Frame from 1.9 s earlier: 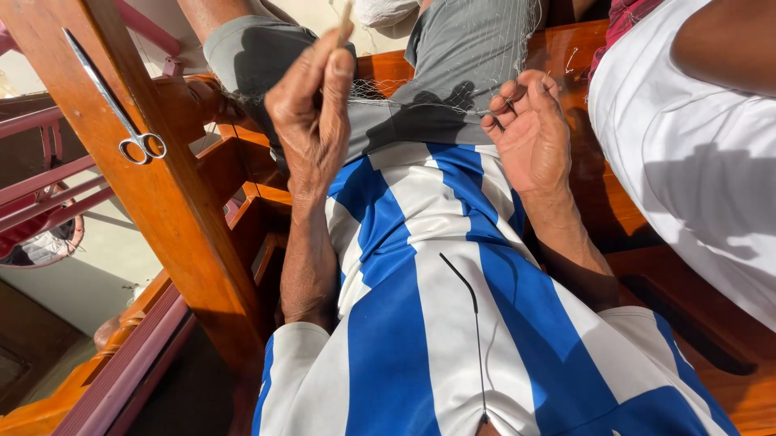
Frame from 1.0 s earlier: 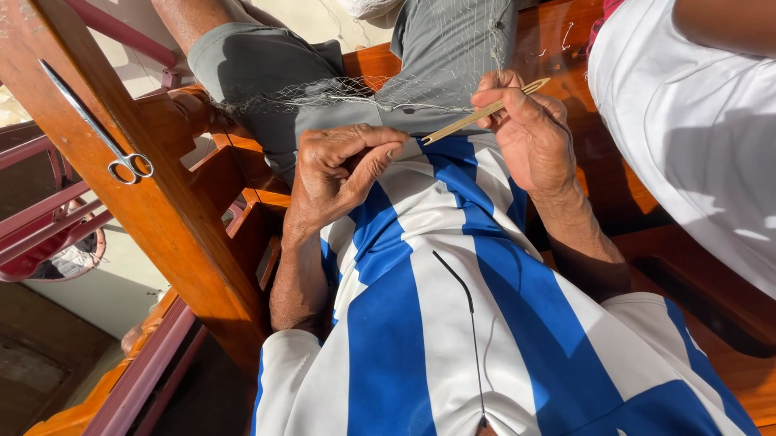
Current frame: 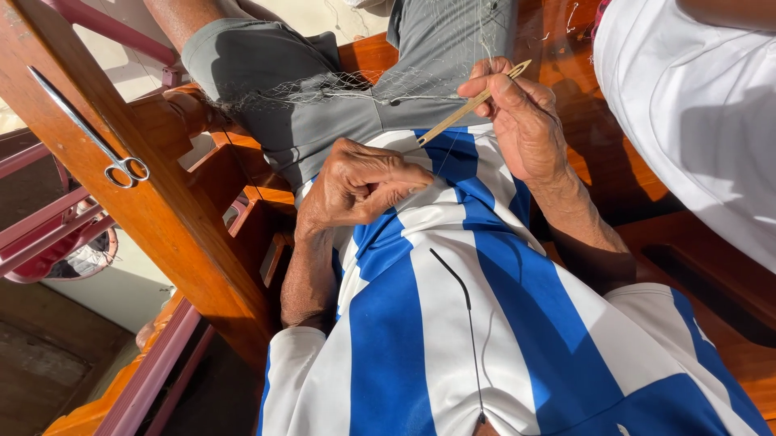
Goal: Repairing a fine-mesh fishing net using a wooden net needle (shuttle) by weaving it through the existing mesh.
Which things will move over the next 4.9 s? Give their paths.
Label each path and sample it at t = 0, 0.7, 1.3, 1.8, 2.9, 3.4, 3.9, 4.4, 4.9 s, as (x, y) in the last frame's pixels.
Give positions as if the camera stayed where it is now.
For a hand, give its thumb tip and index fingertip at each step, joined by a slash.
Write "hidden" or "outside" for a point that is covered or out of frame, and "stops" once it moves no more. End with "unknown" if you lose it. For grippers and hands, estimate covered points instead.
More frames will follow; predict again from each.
wooden net needle: (474, 103) (474, 110) (486, 113) (505, 115) (500, 91) (505, 82) (488, 80) hidden hidden
fine-mesh fishing net: (436, 97) (433, 103) (441, 109) (449, 101) (464, 101) (515, 25) (508, 8) (502, 14) (486, 24)
left hand: (417, 189)/(434, 179) (394, 196)/(411, 183) (406, 182)/(421, 172) (435, 132)/(441, 121) (476, 54)/(483, 49) (510, 24)/(504, 27) (499, 34)/(519, 21) (476, 20)/(496, 17) (472, 27)/(450, 45)
right hand: (499, 81)/(466, 95) (489, 89)/(459, 105) (507, 86)/(478, 112) (519, 99)/(516, 126) (504, 86)/(481, 106) (515, 46)/(482, 67) (484, 54)/(462, 55) (498, 37)/(481, 73) (478, 36)/(472, 84)

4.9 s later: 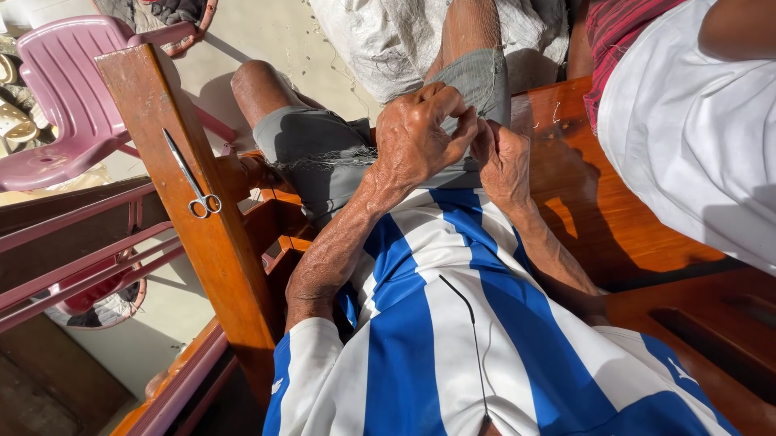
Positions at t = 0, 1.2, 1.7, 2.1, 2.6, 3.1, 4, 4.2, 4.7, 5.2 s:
wooden net needle: hidden (493, 126) (415, 135) (351, 146) (346, 129) (300, 205) (419, 133) (437, 145) (459, 163) (434, 194)
fine-mesh fishing net: (483, 111) (472, 139) (461, 150) (446, 169) (449, 169) (449, 168) (448, 172) (447, 175) (458, 172) (453, 162)
left hand: (471, 112)/(456, 123) (492, 146)/(466, 132) (405, 128)/(418, 124) (355, 151)/(372, 145) (351, 133)/(363, 123) (310, 207)/(323, 185) (410, 129)/(434, 133) (425, 139)/(447, 142) (440, 154)/(459, 133) (446, 188)/(474, 155)
right hand: (478, 120)/(476, 156) (509, 133)/(469, 124) (497, 130)/(498, 119) (508, 129)/(476, 129) (492, 134)/(482, 143) (493, 132)/(486, 142) (485, 156)/(484, 163) (482, 153)/(483, 163) (474, 150)/(488, 161) (483, 144)/(485, 156)

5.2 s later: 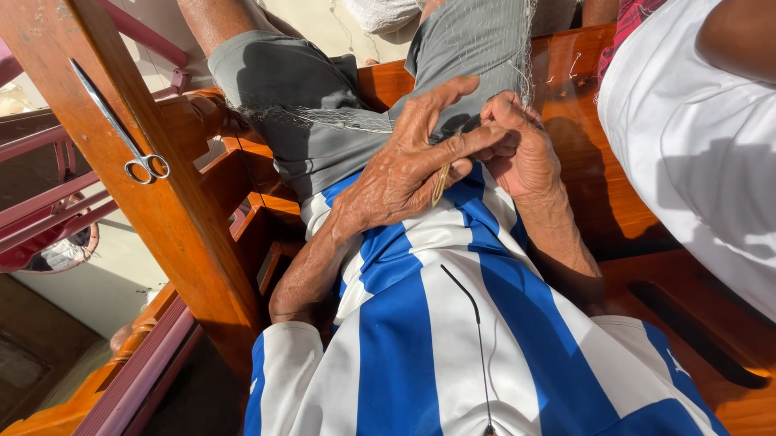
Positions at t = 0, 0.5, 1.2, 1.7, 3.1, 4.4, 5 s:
wooden net needle: (443, 176) (465, 219) (722, 198) (738, 189) (431, 95) hidden (411, 152)
fine-mesh fishing net: (458, 126) (450, 132) (447, 131) (447, 131) (442, 144) (460, 138) (455, 143)
left hand: (459, 171)/(495, 131) (462, 225)/(485, 225) (692, 212)/(672, 224) (716, 201)/(720, 203) (412, 91)/(447, 89) (451, 158)/(480, 123) (409, 162)/(434, 138)
right hand: (496, 107)/(495, 122) (501, 115)/(491, 113) (503, 114)/(497, 111) (520, 146)/(522, 145) (493, 127)/(513, 142) (501, 121)/(498, 128) (514, 117)/(506, 120)

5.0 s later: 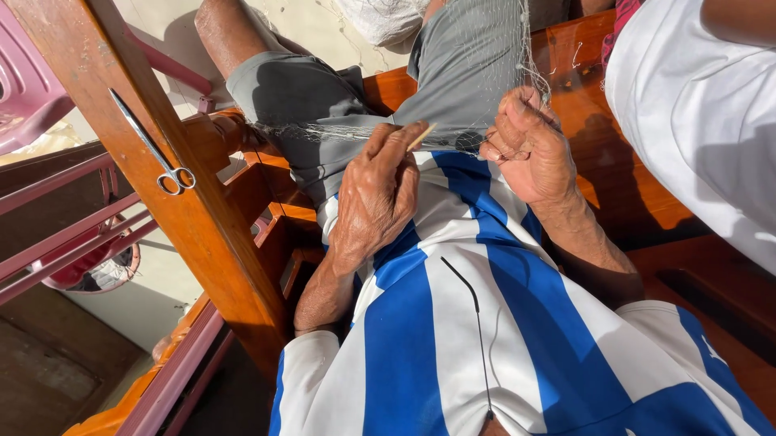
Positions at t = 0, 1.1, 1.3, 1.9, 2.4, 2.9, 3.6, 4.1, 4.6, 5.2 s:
wooden net needle: (410, 145) (372, 78) (371, 65) (348, 74) (351, 82) (349, 87) (345, 86) (434, 160) (498, 175) (456, 139)
left hand: (408, 155)/(430, 130) (413, 92)/(425, 97) (409, 81)/(422, 87) (386, 85)/(398, 94) (381, 95)/(394, 101) (381, 97)/(394, 101) (377, 95)/(388, 102) (441, 165)/(433, 179) (505, 172)/(519, 156) (427, 152)/(435, 108)
right hand: (510, 105)/(503, 109) (485, 107)/(480, 120) (486, 107)/(483, 122) (490, 96)/(492, 111) (499, 111)/(486, 100) (476, 121)/(478, 119) (479, 114)/(472, 114) (500, 110)/(491, 109) (495, 114)/(474, 116) (494, 116)/(487, 122)

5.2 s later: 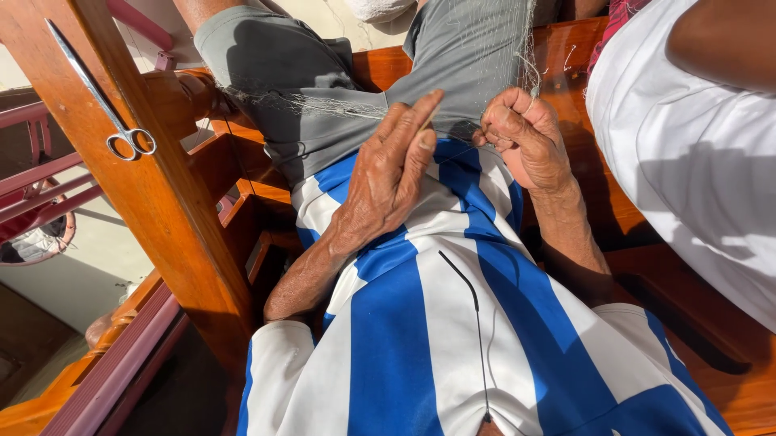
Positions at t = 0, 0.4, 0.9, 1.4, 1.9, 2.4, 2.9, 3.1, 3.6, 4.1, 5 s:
wooden net needle: (456, 130) (431, 103) (454, 116) (481, 114) (459, 86) (357, 156) (426, 97) (418, 99) (414, 104) (411, 99) (403, 82)
fine-mesh fishing net: (453, 124) (453, 127) (457, 132) (461, 128) (478, 103) (443, 122) (456, 121) (457, 125) (453, 128) (452, 129) (441, 118)
left hand: (430, 141)/(443, 95) (419, 111)/(444, 86) (447, 123)/(466, 105) (452, 125)/(474, 77) (475, 97)/(483, 83) (386, 146)/(412, 142) (456, 108)/(461, 110) (454, 111)/(458, 121) (449, 113)/(448, 129) (444, 117)/(442, 131) (429, 97)/(444, 75)
right hand: (494, 111)/(485, 117) (501, 111)/(501, 128) (495, 109)/(490, 131) (480, 117)/(477, 131) (465, 103)/(460, 106) (489, 107)/(479, 117) (491, 111)/(480, 127) (495, 107)/(479, 123) (461, 101)/(460, 110) (451, 99)/(453, 118) (487, 81)/(490, 102)

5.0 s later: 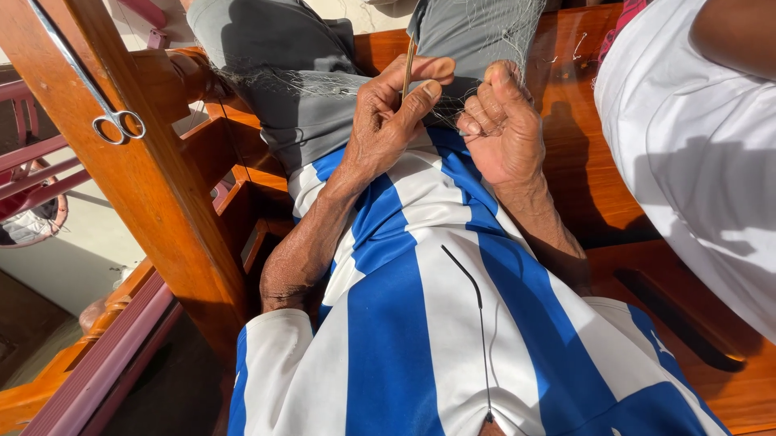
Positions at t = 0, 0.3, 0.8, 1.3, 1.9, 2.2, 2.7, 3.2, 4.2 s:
wooden net needle: (409, 70) (415, 90) (428, 85) (420, 78) (385, 82) (407, 109) (373, 164) (347, 123) (369, 58)
fine-mesh fishing net: (446, 109) (447, 104) (457, 117) (454, 115) (437, 111) (442, 110) (437, 109) (438, 123) (463, 93)
left hand: (436, 87)/(452, 64) (452, 103)/(456, 78) (465, 94)/(463, 106) (454, 103)/(447, 109) (425, 85)/(437, 65) (439, 125)/(431, 96) (418, 178)/(425, 169) (418, 142)/(425, 137) (421, 67)/(421, 21)
right hand: (496, 71)/(498, 93) (501, 70)/(497, 87) (483, 81)/(494, 114) (471, 83)/(483, 116) (503, 73)/(487, 80) (517, 76)/(501, 80) (512, 82)/(503, 85) (472, 128)/(461, 121) (553, 81)/(535, 81)

